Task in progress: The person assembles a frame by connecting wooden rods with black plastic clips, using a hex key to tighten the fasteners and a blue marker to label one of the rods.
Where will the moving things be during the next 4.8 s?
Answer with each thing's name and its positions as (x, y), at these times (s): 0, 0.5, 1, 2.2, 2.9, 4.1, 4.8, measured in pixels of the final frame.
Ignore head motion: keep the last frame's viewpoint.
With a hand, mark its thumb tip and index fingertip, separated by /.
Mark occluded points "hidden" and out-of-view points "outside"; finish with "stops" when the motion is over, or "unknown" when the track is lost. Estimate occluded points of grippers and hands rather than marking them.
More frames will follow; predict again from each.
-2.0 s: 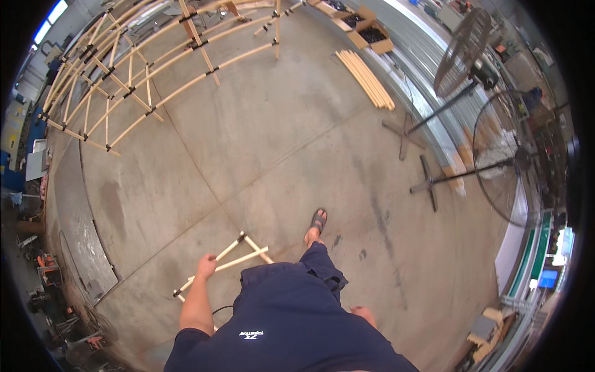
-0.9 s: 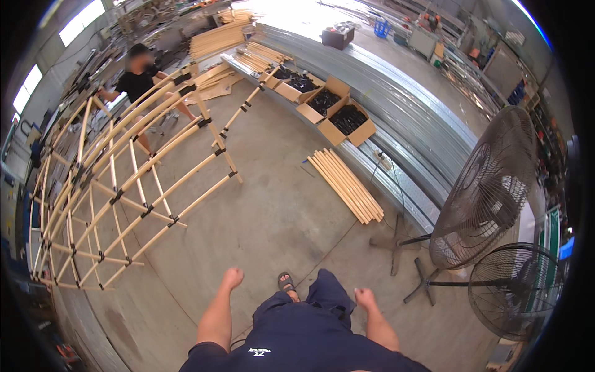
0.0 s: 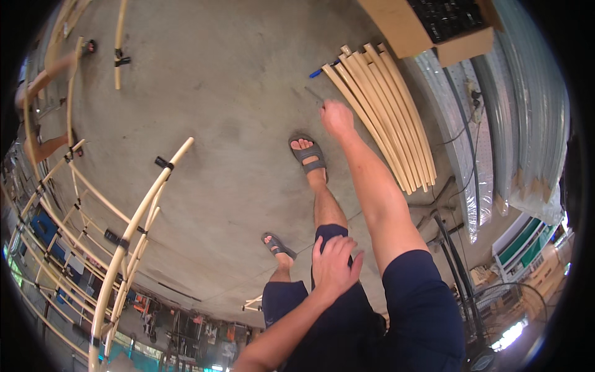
metal hex key: (316, 97) (298, 74) hidden hidden hidden hidden hidden
blue marker: (320, 71) (320, 71) (293, 75) hidden hidden (344, 357) (307, 350)
left hand: (360, 256)/(354, 244) (357, 248)/(353, 238) (343, 252)/(340, 246) (240, 281)/(239, 268) (299, 322)/(300, 301) (348, 354)/(346, 353) (329, 345)/(328, 343)
right hand: (321, 110)/(326, 108) (313, 93)/(312, 86) (290, 81)/(295, 76) (308, 303)/(302, 301) (261, 310)/(257, 308) (344, 357)/(343, 354) (309, 349)/(306, 346)

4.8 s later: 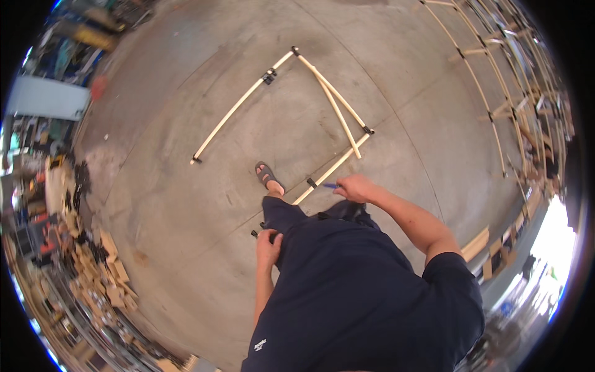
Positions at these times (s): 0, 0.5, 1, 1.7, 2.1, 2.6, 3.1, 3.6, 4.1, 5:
metal hex key: hidden hidden hidden (303, 90) (282, 79) (284, 82) (286, 81) stops
blue marker: (332, 186) (294, 173) (319, 109) (317, 103) stops
black plastic clip: (272, 73) (272, 73) (272, 73) (280, 79) stops
left hand: (280, 235)/(273, 230) (230, 181)/(228, 182) (249, 88)/(247, 90) (280, 80)/(278, 80) stops
right hand: (333, 191)/(339, 185) (295, 180)/(301, 186) (319, 110)/(319, 116) (301, 94)/(302, 92) (280, 84)/(283, 79) (284, 87)/(286, 80) (284, 85)/(287, 80) (284, 87)/(288, 82) (284, 85)/(288, 82) (293, 78)/(293, 79)

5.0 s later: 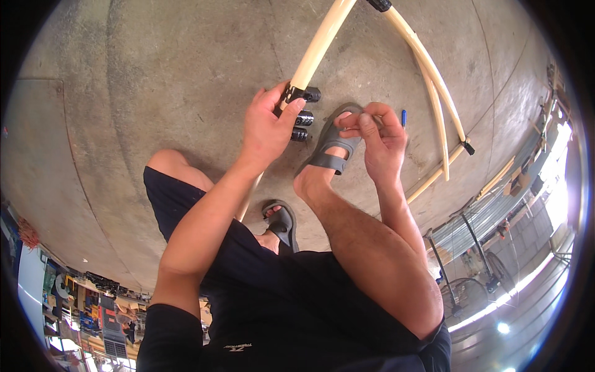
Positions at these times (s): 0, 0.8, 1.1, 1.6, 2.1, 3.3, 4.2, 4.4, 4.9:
metal hex key: (358, 127) (373, 108) (364, 118) (355, 127) (352, 125) (354, 72) stops
U-shaped frame of wooden rods: (316, 51) (318, 49) (316, 50) (316, 50) (316, 48) (319, 46) (321, 44) stops
right hand: (365, 113)/(356, 100) (351, 109)/(347, 101) (354, 118)/(352, 112) (338, 122)/(343, 115) (340, 122)/(342, 114) (317, 106)/(314, 86) (318, 112)/(317, 88) stops

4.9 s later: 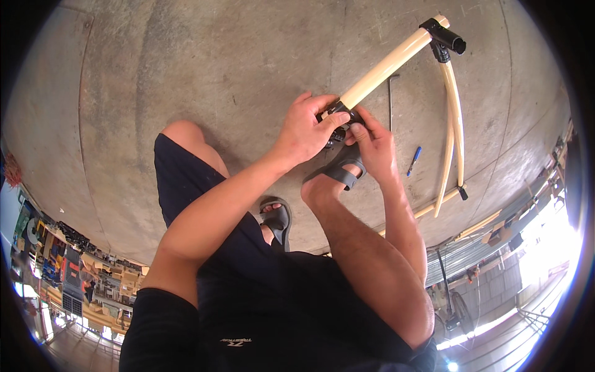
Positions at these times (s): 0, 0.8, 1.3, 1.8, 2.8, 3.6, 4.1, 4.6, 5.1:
left hand: (343, 116)/(340, 104) (349, 114)/(341, 105) (351, 122)/(342, 103) (346, 113)/(344, 102) (339, 117)/(336, 104) (345, 114)/(347, 108) (338, 120)/(342, 106) (342, 130)/(336, 100) (340, 129)/(335, 100)
right hand: (348, 128)/(353, 107) (349, 125)/(353, 104) (353, 122)/(357, 102) (352, 132)/(363, 113) (342, 130)/(352, 107) (351, 124)/(352, 108) (345, 120)/(344, 108) (345, 120)/(345, 102) (342, 120)/(341, 107)

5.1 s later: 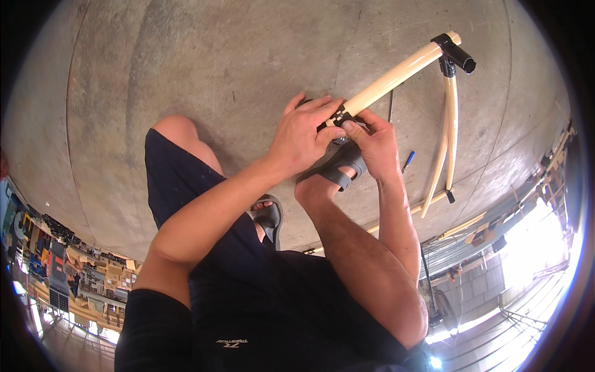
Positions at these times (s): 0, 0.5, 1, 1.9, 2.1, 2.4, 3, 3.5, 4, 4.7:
metal hex key: (391, 105) (391, 105) (384, 106) (377, 169) (386, 165) (390, 165) (382, 161) (391, 163) (387, 154) (394, 154)
U-shaped frame of wooden rods: (388, 82) (388, 83) (387, 80) (378, 81) stops
left hand: (343, 133)/(339, 102) (346, 132)/(340, 106) (344, 119)/(344, 107) (347, 116)/(344, 105) (345, 114)/(342, 105) stops
right hand: (344, 123)/(344, 109) (358, 129)/(361, 110) (384, 110)/(392, 108) (365, 161)/(378, 158) (369, 157)/(377, 151) (370, 154)/(377, 150) (373, 154)/(375, 151) (379, 155)/(382, 149) (377, 151)/(385, 149) (394, 152)/(389, 145)

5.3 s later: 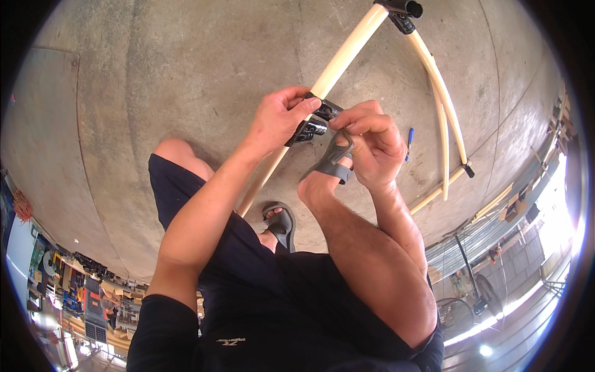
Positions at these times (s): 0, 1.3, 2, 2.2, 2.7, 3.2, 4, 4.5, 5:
metal hex key: (346, 136) (352, 97) stops
U-shaped frame of wooden rods: (342, 59) (338, 60) (346, 59) (347, 61) (354, 59) (353, 59) (339, 61) (323, 51) (324, 51)
black plastic clip: (324, 108) (317, 103) (322, 108) (321, 108) (326, 109) (326, 107) (319, 113) (309, 107) (311, 108)
left hand: (317, 101)/(317, 95) (315, 101)/(315, 96) (320, 117)/(318, 94) (320, 118)/(319, 95) (323, 116)/(321, 98) (324, 115)/(322, 102) (313, 111)/(313, 96) (300, 105)/(300, 90) (301, 104)/(301, 89)
right hand: (344, 134)/(352, 125) (334, 117)/(329, 110) (332, 124)/(336, 102) (331, 125)/(335, 103) (338, 128)/(340, 105) (339, 125)/(340, 102) (331, 121)/(325, 109) (323, 112)/(314, 106) (358, 98)/(356, 84)

